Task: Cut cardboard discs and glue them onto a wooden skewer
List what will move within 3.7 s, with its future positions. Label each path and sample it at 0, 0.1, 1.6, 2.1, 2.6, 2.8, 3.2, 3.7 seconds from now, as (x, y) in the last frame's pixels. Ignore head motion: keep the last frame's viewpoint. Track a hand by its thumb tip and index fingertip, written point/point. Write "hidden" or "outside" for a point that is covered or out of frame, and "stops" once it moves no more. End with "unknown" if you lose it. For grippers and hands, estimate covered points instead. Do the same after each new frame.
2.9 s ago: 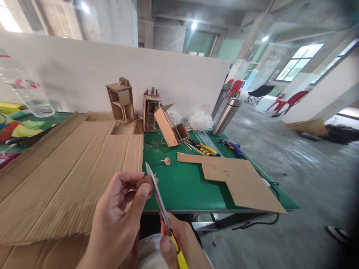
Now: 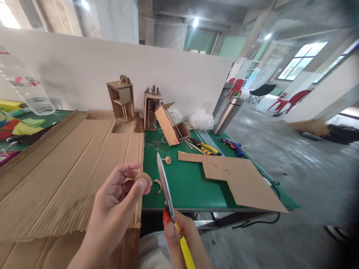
scissors with red and yellow handles: (171, 211) (170, 210) (164, 214) (166, 215) (165, 214) (178, 210) (192, 182) (188, 181)
small cardboard disc: (144, 182) (144, 182) (145, 185) (147, 185) (147, 184) (144, 184) (140, 180) (137, 185)
step-cut cardboard sheet: (240, 178) (240, 178) (240, 178) (240, 178) (240, 178) (240, 178) (240, 178) (233, 171)
left hand: (143, 177)/(139, 169) (144, 178)/(141, 174) (149, 180)/(144, 182) (150, 182)/(142, 184) (145, 180)/(138, 183) (146, 180)/(144, 177) (140, 177)/(138, 176) (139, 183)/(133, 185)
right hand: (163, 225)/(162, 237) (161, 226)/(160, 236) (148, 233)/(155, 232) (151, 232)/(155, 246) (153, 229)/(154, 235) (166, 222)/(173, 231) (189, 190)/(200, 191) (195, 182)/(194, 180)

